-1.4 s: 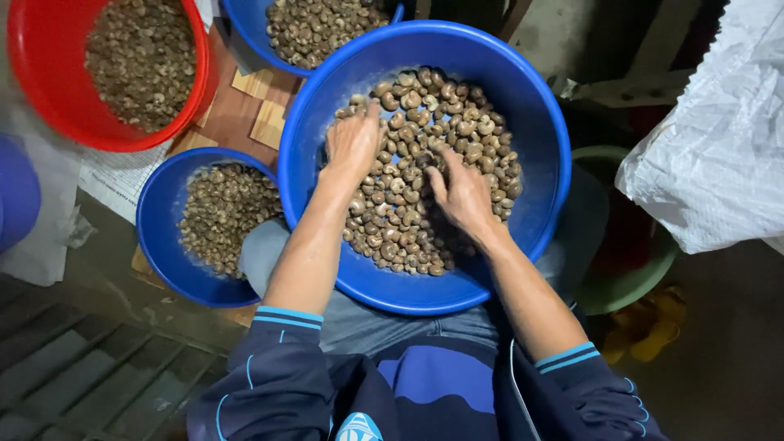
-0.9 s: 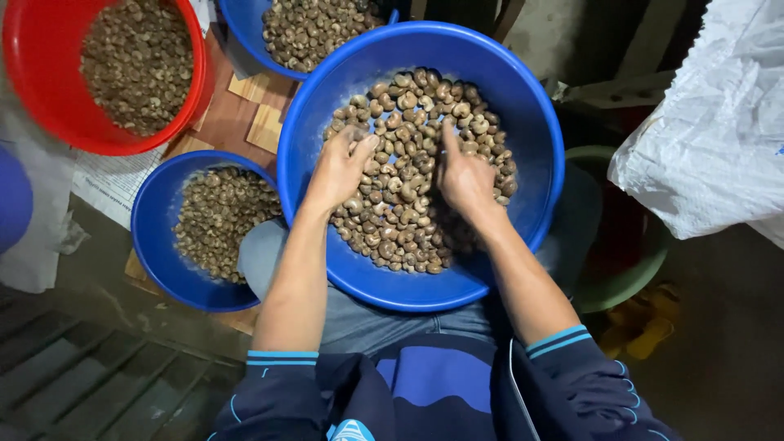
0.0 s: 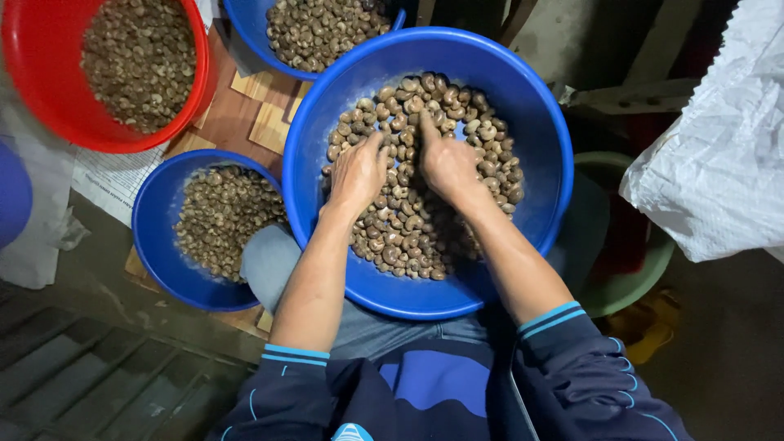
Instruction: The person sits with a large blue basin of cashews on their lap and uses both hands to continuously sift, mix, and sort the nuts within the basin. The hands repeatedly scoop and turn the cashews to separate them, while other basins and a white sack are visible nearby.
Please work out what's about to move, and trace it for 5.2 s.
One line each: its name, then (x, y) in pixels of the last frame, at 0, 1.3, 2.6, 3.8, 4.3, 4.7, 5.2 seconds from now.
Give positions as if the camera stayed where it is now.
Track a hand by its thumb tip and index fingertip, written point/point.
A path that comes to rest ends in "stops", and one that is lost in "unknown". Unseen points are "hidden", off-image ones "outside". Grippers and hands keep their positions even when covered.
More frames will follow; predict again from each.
large blue basin of cashews: (428, 173) (427, 174) (459, 175) (455, 183) (436, 174) stops
left hand: (385, 149)/(383, 142) (385, 148)/(383, 146) (502, 227)/(514, 203) (414, 197)/(416, 172) (425, 245)/(412, 233) (458, 206)/(453, 203) (460, 195)/(455, 189)
right hand: (422, 150)/(421, 116) (417, 162)/(412, 120) (582, 211)/(553, 212) (582, 218)/(554, 215) (574, 214)/(548, 212) (574, 216)/(549, 214) (574, 219)/(563, 207)

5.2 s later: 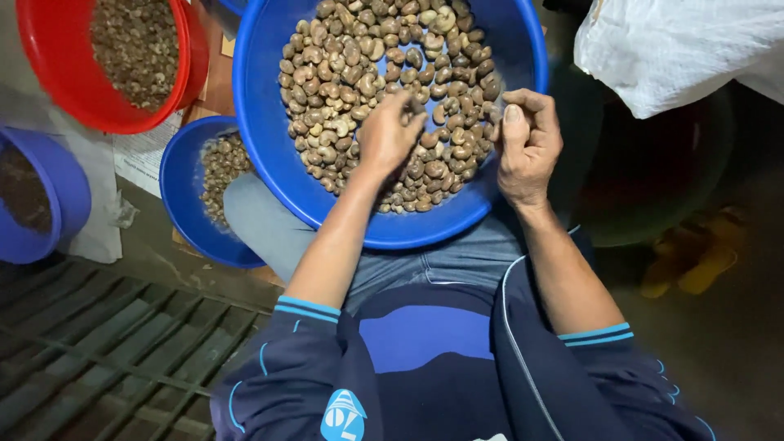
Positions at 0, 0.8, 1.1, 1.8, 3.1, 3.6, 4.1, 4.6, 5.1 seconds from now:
small handful of cashews: hidden hidden (449, 116) (491, 110) (464, 127) (467, 126) (460, 127) (449, 123) hidden
left hand: (425, 118)/(418, 112) (375, 154)/(370, 153) (394, 181)/(388, 149) (392, 197)/(390, 182) (394, 151)/(396, 151) (417, 171)/(413, 164) (408, 166)/(407, 141) (322, 112)/(331, 103) (389, 141)/(397, 138)
right hand: (515, 106)/(505, 96) (428, 147)/(427, 138) (441, 110)/(424, 96) (495, 86)/(494, 97) (452, 95)/(447, 106) (454, 95)/(446, 102) (449, 102)/(438, 111) (435, 123)/(433, 119) (435, 157)/(432, 149)

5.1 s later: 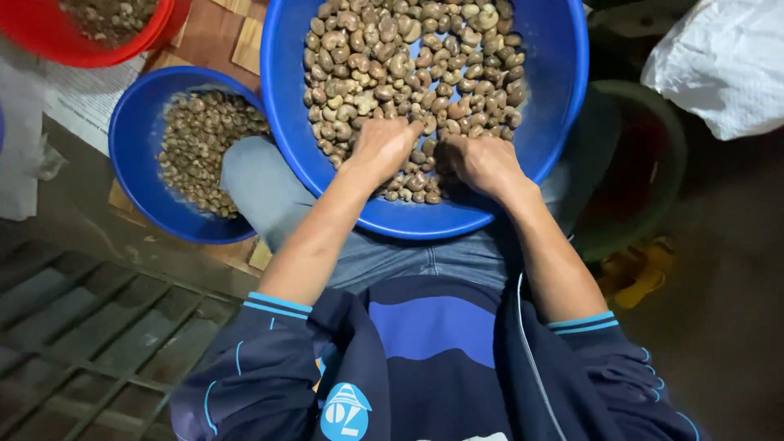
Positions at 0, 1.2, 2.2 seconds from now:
left hand: (409, 134)/(415, 133) (385, 106)/(385, 105) (374, 120)/(374, 94)
right hand: (455, 158)/(450, 150) (429, 112)/(431, 97) (415, 125)/(402, 89)

